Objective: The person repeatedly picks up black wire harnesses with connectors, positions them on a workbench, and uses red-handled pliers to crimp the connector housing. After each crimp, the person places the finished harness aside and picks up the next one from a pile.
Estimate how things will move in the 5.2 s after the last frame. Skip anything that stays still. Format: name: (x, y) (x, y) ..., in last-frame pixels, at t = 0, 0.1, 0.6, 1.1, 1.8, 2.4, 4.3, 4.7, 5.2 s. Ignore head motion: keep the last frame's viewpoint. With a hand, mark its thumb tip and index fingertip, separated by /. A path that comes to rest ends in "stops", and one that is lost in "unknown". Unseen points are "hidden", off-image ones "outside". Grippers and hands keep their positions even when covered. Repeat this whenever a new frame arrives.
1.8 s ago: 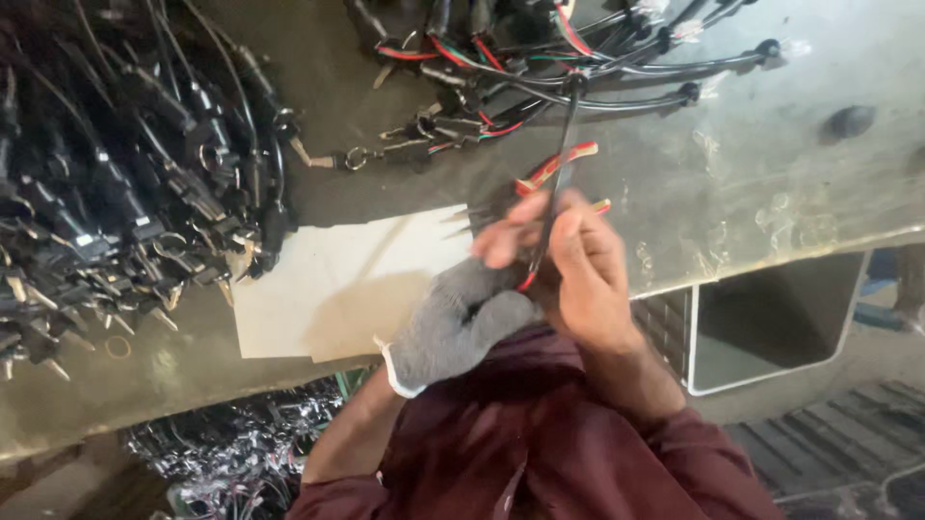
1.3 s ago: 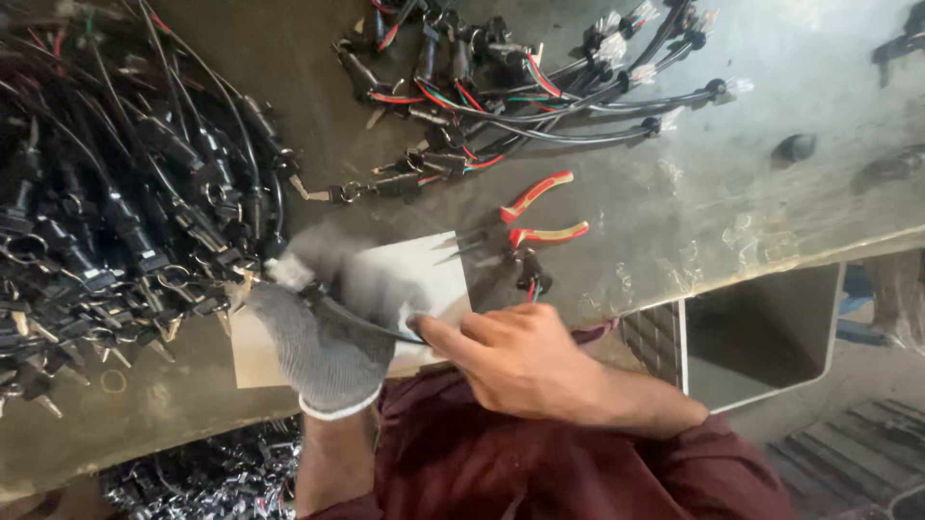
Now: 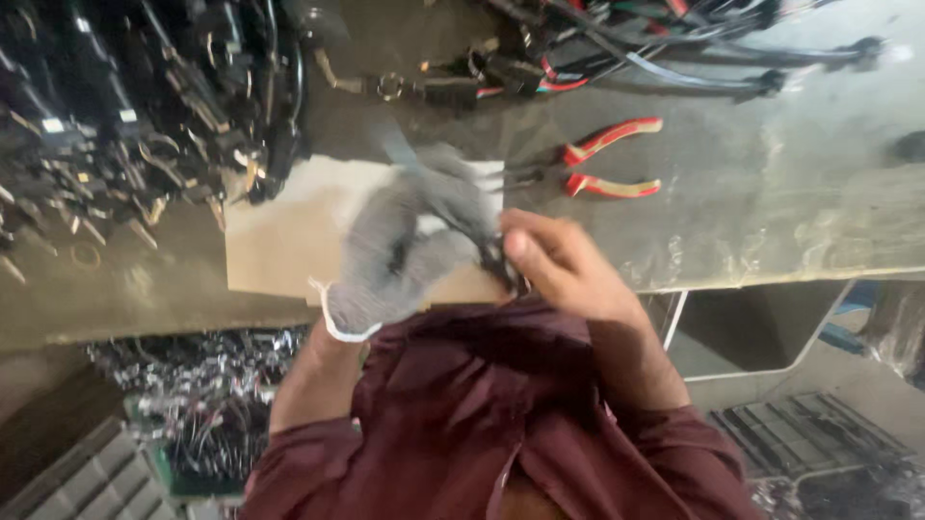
red-handled pliers: (581, 166) (581, 166) (581, 166) (581, 166) (581, 166) (581, 166) (540, 238) (547, 227) (550, 249)
black wire harness: (451, 214) (381, 207) (337, 229) (342, 215) (366, 175) (390, 198) (586, 183) (581, 164) (571, 163)
left hand: (465, 241)/(464, 210) (457, 229)/(438, 207) (468, 257)/(456, 228) (499, 257)/(475, 213) (484, 233)/(453, 165) (515, 263)/(529, 218) (469, 250)/(510, 231) (501, 286)/(487, 201) (488, 262)/(482, 211)
right hand: (509, 247)/(493, 232) (502, 245)/(503, 230) (487, 262)/(493, 209) (516, 238)/(500, 202) (507, 244)/(500, 198) (516, 257)/(499, 250) (513, 230)/(547, 214) (513, 218)/(545, 198) (541, 249)/(559, 230)

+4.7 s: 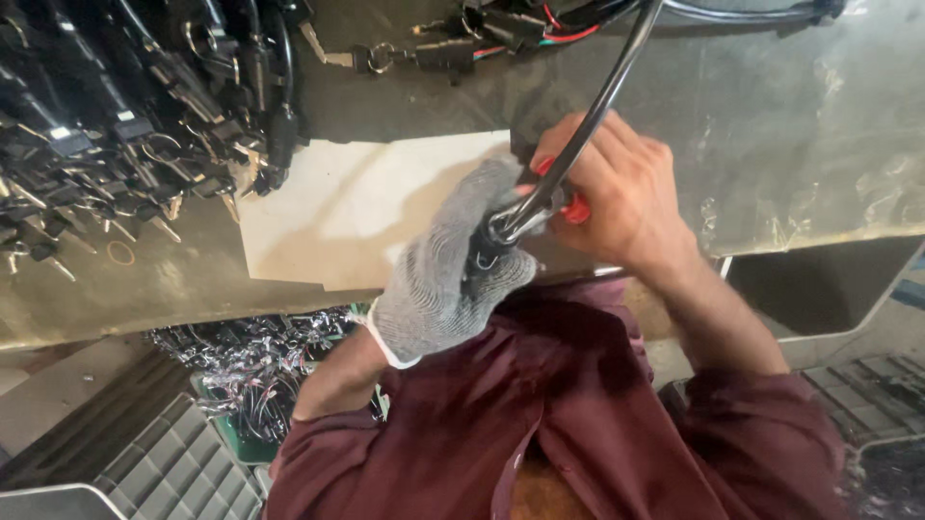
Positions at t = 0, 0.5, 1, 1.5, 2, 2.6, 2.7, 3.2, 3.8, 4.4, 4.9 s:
red-handled pliers: (559, 199) (567, 221) (554, 222) (552, 173) (614, 145) stops
black wire harness: (590, 127) (583, 126) (598, 120) (443, 208) hidden hidden hidden hidden hidden hidden hidden
black wire harness: hidden hidden hidden hidden hidden (717, 93) (481, 275) (439, 239) (652, 342) (438, 217) (373, 190)
left hand: (510, 266)/(486, 177) (501, 239)/(486, 186) (530, 263)/(512, 177) (464, 205)/(436, 122) (439, 124)/outside (522, 206)/(547, 173) (517, 209)/(550, 164) (444, 270)/(495, 232) (602, 349)/(598, 329) (522, 229)/(504, 189) (537, 244)/(510, 211)
right hand: (523, 192)/(554, 168) (556, 222)/(574, 201) (527, 216)/(548, 193) (530, 185)/(554, 143) outside (655, 194)/(586, 203) (519, 325)/(497, 298) (498, 265)/(530, 244) outside/(823, 417) (530, 238)/(537, 174) (577, 233)/(542, 185)

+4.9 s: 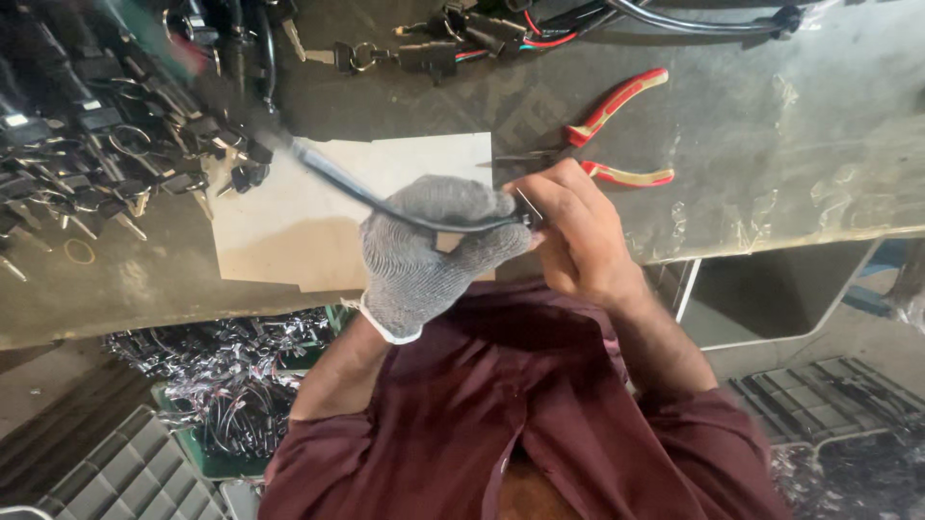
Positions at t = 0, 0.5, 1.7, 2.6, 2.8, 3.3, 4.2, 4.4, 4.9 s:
red-handled pliers: (587, 147) (587, 147) (587, 147) (555, 203) (558, 200) (555, 224) (532, 231) (541, 203) (561, 161)
black wire harness: (354, 188) (448, 115) (393, 90) (592, 154) (588, 146) (580, 134) (607, 201) (574, 132) hidden
left hand: (518, 243)/(491, 210) (507, 226)/(505, 180) (448, 200)/(460, 160) (495, 249)/(508, 199) (510, 290)/(496, 188) (508, 241)/(481, 192) (523, 291)/(528, 204) (500, 257)/(479, 177) (43, 101)/outside
right hand: (556, 234)/(522, 186) (526, 225)/(509, 197) (509, 263)/(539, 159) (501, 191)/(560, 177) (513, 202)/(546, 175) (534, 210)/(567, 194) (499, 216)/(534, 193) (504, 196)/(538, 165) (513, 205)/(565, 121)

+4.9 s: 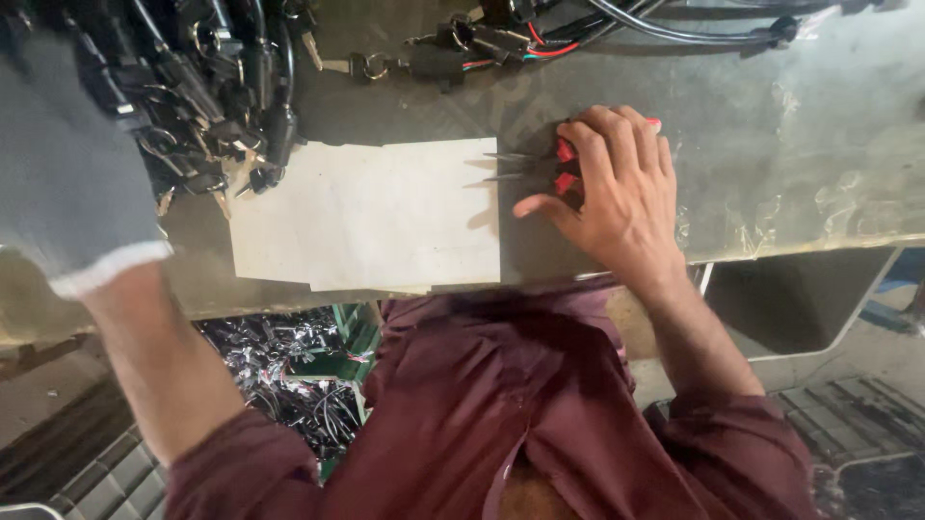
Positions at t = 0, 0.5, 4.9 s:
left hand: (82, 105)/(42, 79) (287, 3)/(267, 3) (521, 111)/(498, 47)
right hand: (518, 208)/(568, 127) (521, 203)/(571, 129) outside

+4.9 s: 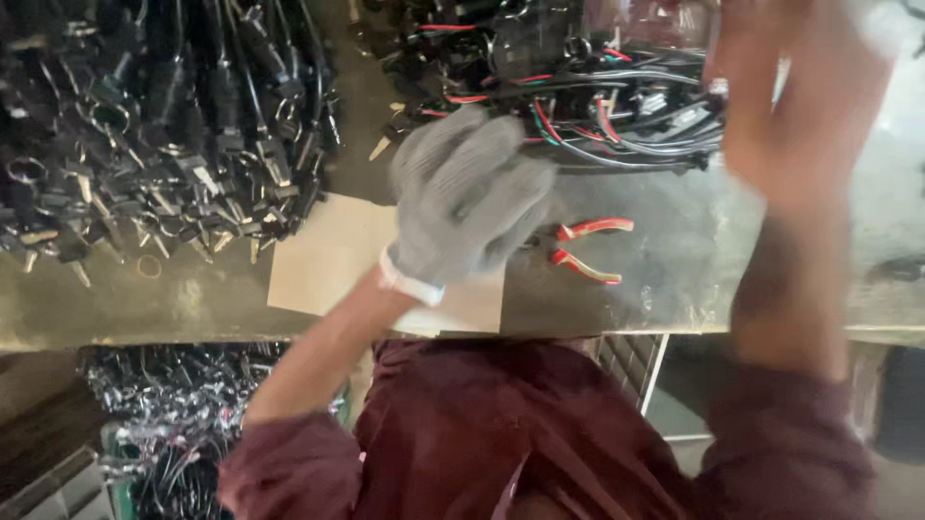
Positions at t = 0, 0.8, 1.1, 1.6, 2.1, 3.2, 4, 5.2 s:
red-handled pliers: (571, 246) (571, 246) (571, 246) (571, 246) (571, 246) (571, 246) (571, 246) (562, 277)
black wire harness: (781, 79) (527, 351) (470, 349) (542, 441) (650, 356) (436, 238) (420, 323) (547, 202)
left hand: (549, 204)/(548, 167) (535, 384)/(529, 386) (421, 319)/(437, 299) (583, 444)/(576, 395) (563, 404)/(589, 402) (527, 314)/(521, 273) (511, 366)/(526, 334) (499, 268)/(519, 255)
right hand: (758, 54)/(729, 47) (543, 369)/(545, 351) (497, 370)/(504, 359) (680, 499)/(608, 476) (889, 316)/(849, 319) (539, 305)/(535, 271) (525, 354)/(483, 311) (541, 281)/(545, 246)

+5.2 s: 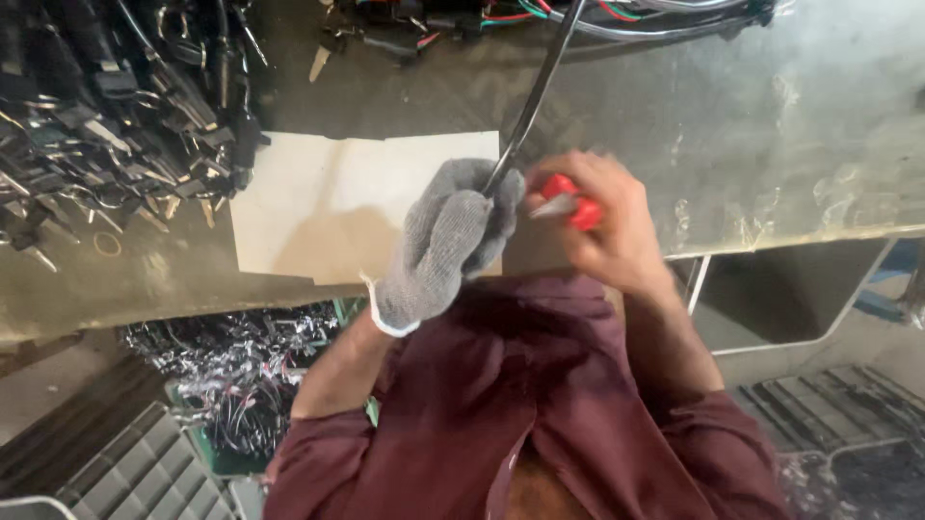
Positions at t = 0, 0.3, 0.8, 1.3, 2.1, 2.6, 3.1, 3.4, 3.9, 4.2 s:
red-handled pliers: (567, 202) (546, 199) (549, 202) (553, 226) (545, 241) (547, 162) (568, 147) stops
black wire harness: (532, 104) (558, 111) (573, 145) (572, 142) (624, 198) (264, 238) hidden hidden hidden hidden
black wire harness: hidden hidden hidden hidden hidden hidden hidden (570, 133) (441, 200) (430, 227)
left hand: (474, 204)/(506, 182) (469, 224)/(478, 165) (494, 253)/(488, 160) (523, 258)/(484, 180) (518, 322)/(531, 216) (312, 210)/(227, 160) (400, 116)/(310, 10) (534, 216)/(518, 138) (494, 211)/(518, 191) (258, 174)/(316, 159)
right hand: (542, 210)/(542, 165) (544, 178)/(521, 130) (519, 192)/(538, 174) (533, 226)/(556, 188) (513, 220)/(538, 203) (515, 207)/(553, 119) (559, 33)/(559, 39) (582, 94)/(573, 97) (484, 269)/(497, 231) (485, 257)/(487, 234)

